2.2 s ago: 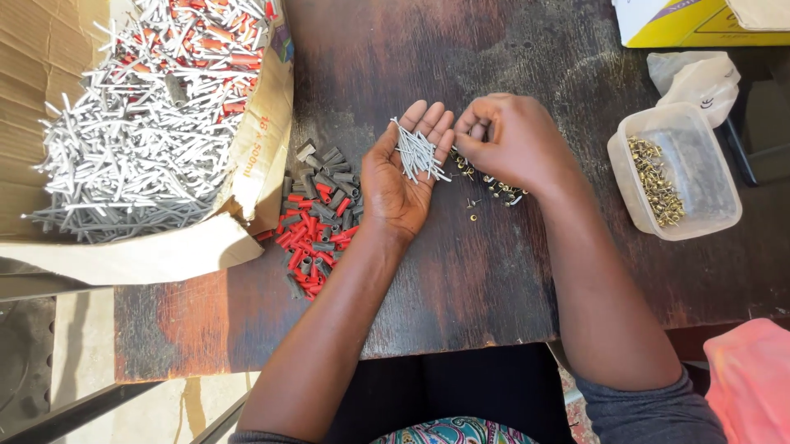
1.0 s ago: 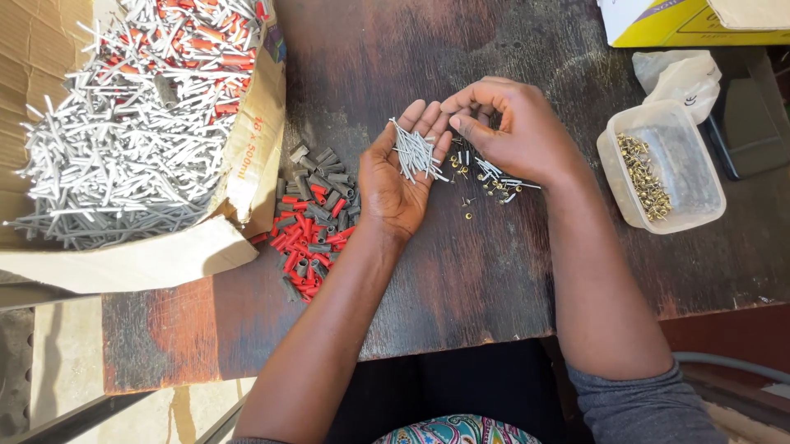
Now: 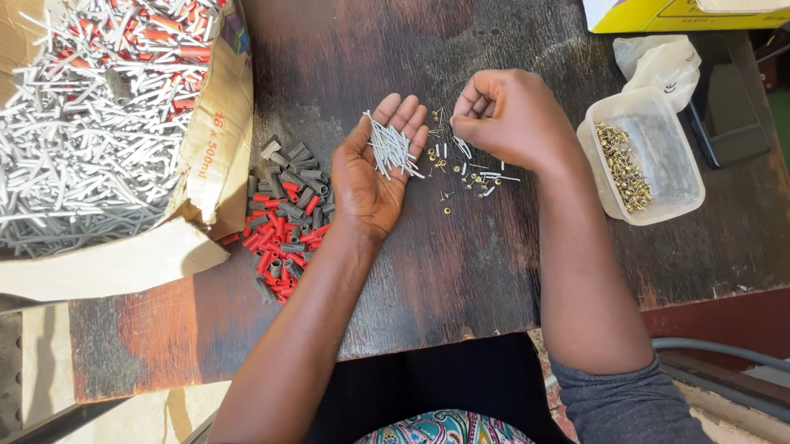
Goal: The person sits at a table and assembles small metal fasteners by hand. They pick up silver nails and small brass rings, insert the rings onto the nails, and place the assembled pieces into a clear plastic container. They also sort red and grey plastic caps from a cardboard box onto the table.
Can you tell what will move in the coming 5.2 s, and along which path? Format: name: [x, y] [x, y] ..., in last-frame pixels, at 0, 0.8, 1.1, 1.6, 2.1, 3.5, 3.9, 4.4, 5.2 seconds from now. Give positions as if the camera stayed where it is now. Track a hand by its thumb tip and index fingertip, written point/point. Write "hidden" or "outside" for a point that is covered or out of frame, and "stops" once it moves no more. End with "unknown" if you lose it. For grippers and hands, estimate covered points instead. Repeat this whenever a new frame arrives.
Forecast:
right hand: [466, 122]/[462, 127] [463, 139]/[465, 139] [447, 116]/[446, 112] [452, 144]/[447, 145] [426, 119]/[416, 112] [473, 123]/[469, 128] [455, 129]/[454, 120] [436, 106]/[428, 95] [445, 149]/[452, 151]

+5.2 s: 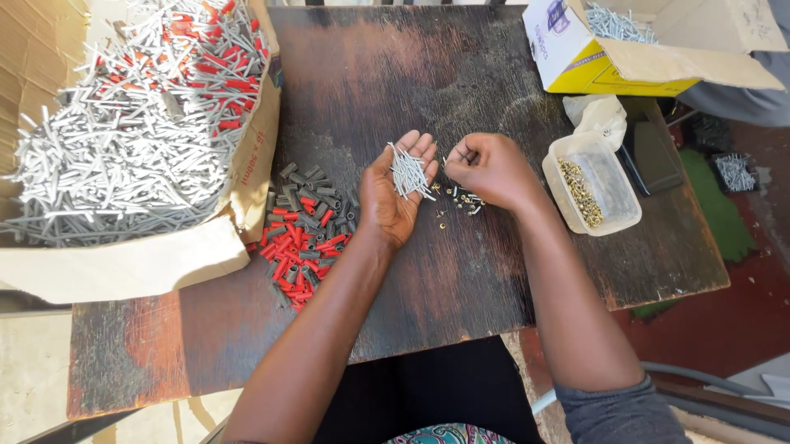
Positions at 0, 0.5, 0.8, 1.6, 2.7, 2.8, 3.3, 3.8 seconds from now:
right hand: [450, 171]/[455, 173] [457, 205]/[459, 192] [458, 199]/[460, 194] [485, 211]/[484, 199] [493, 211]/[493, 200] [492, 211]/[493, 205] [485, 207]/[486, 204] [485, 219]/[485, 209]

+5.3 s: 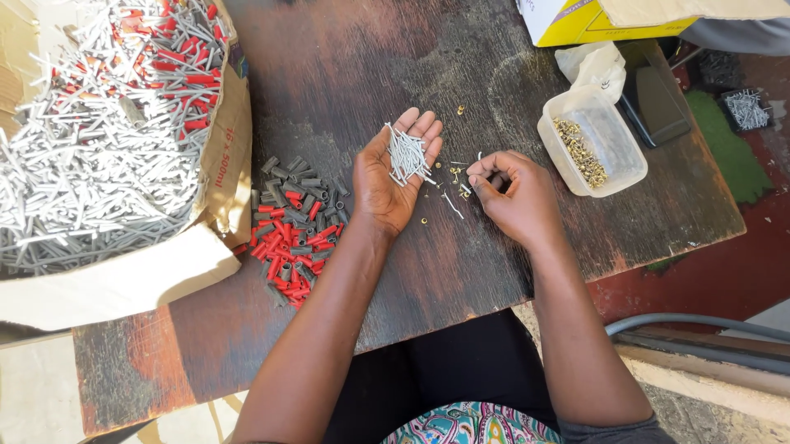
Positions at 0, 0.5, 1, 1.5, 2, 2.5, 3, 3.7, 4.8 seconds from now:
bunch of silver-grey nails: [406, 154] [404, 154] [404, 153] [401, 151] [397, 152] [402, 153] [393, 147] [441, 137] outside
left hand: [389, 127]/[417, 110] [386, 127]/[414, 110] [388, 126]/[415, 109] [382, 122]/[408, 106] [377, 125]/[403, 106] [382, 126]/[409, 105] [373, 124]/[393, 96] [438, 178]/[433, 74] [322, 99]/[350, 88]
right hand: [477, 177]/[473, 172] [488, 173]/[482, 169] [480, 164]/[479, 161] [507, 190]/[498, 177] [487, 218]/[486, 206] [466, 194]/[460, 190] [446, 139]/[438, 123] [439, 134]/[424, 113] outside

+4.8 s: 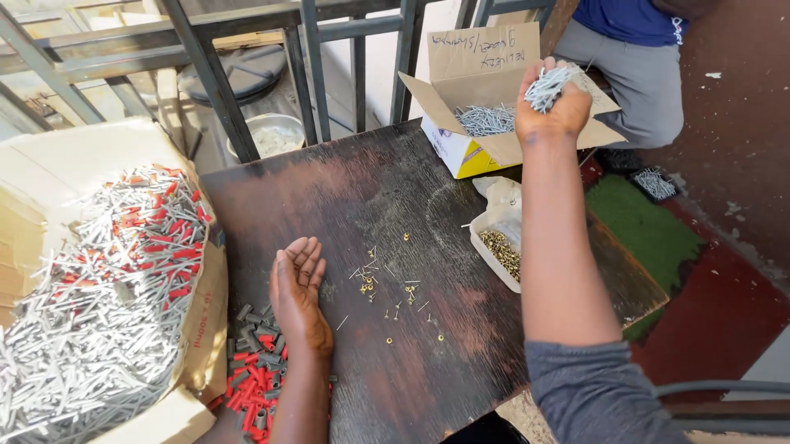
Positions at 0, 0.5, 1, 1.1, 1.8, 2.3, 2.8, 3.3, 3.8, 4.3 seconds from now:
clear plastic container of brass fasteners: [504, 247] [504, 247] [504, 247] [504, 247] [504, 247] [504, 247] [504, 260] [501, 302] outside outside
small pile of loose brass fasteners: [385, 289] [385, 289] [404, 289] [418, 293] [420, 295] [423, 312] [426, 329] [429, 345] stops
left hand: [280, 260]/[303, 245] [340, 261]/[340, 252] [419, 317]/[372, 288] [428, 314]/[383, 283] [444, 298]/[407, 258] [432, 264]/[416, 231] [464, 345]/[465, 312] [444, 383]/[445, 349] outside outside
right hand: [562, 82]/[557, 66] [483, 201]/[482, 191] [430, 235]/[464, 217] [443, 251]/[461, 229] [508, 240]/[484, 237] [556, 249]/[554, 244] [516, 319]/[538, 313] [549, 378]/[572, 371] outside [446, 324]/[427, 315]

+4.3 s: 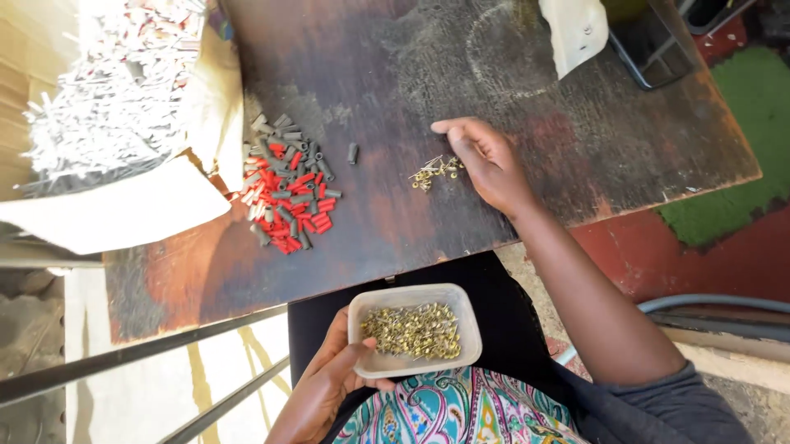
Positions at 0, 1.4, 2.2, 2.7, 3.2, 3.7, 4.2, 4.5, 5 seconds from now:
clear plastic container of brass fasteners: [413, 329] [393, 197] [347, 180] [352, 181] [362, 182] stops
small pile of loose brass fasteners: [434, 171] hidden [438, 162] [448, 174] [452, 175] [436, 195] [436, 195] [443, 178] [451, 181]
left hand: [374, 336]/[379, 300] [357, 224]/[340, 186] [315, 221]/[297, 187] [317, 220]/[298, 184] [330, 220]/[304, 184] stops
right hand: [453, 134]/[436, 128] [424, 168]/[417, 153] [422, 179]/[429, 148] [442, 191]/[464, 152] [454, 173]/[447, 171] [407, 156]/[400, 135] [456, 215]/[457, 186] [443, 182]/[444, 160] [450, 182]/[457, 181]

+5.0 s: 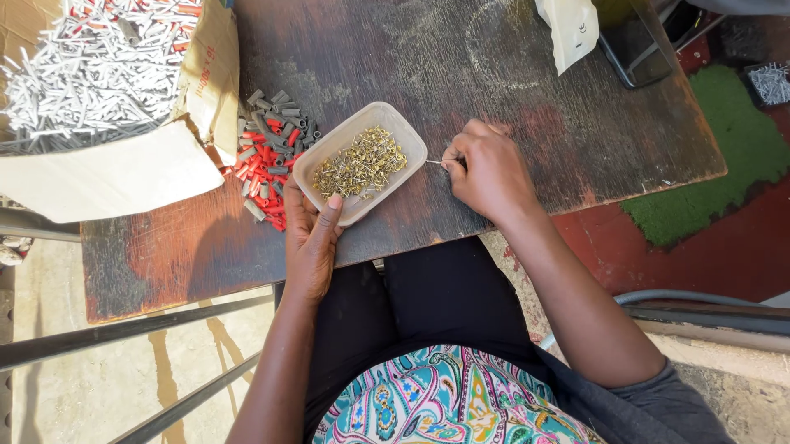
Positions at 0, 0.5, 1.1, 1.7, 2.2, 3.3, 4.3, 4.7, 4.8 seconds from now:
clear plastic container of brass fasteners: [360, 163] [356, 167] [357, 163] [357, 165] [355, 162] [353, 163] [359, 169] [383, 203] [385, 206]
left hand: [333, 197]/[307, 162] [328, 199]/[303, 163] [330, 195]/[305, 159] [333, 198]/[307, 163] [330, 198]/[305, 165] [329, 205]/[304, 172] [334, 207]/[312, 171] [337, 231]/[324, 184] [334, 254]/[324, 198]
right hand: [446, 167]/[453, 166] [445, 142]/[453, 142] [451, 179]/[466, 156] [456, 152]/[459, 154] [433, 153]/[433, 147] [466, 171]/[453, 158] [439, 188]/[445, 154] [443, 195]/[432, 175] [447, 199]/[432, 183]

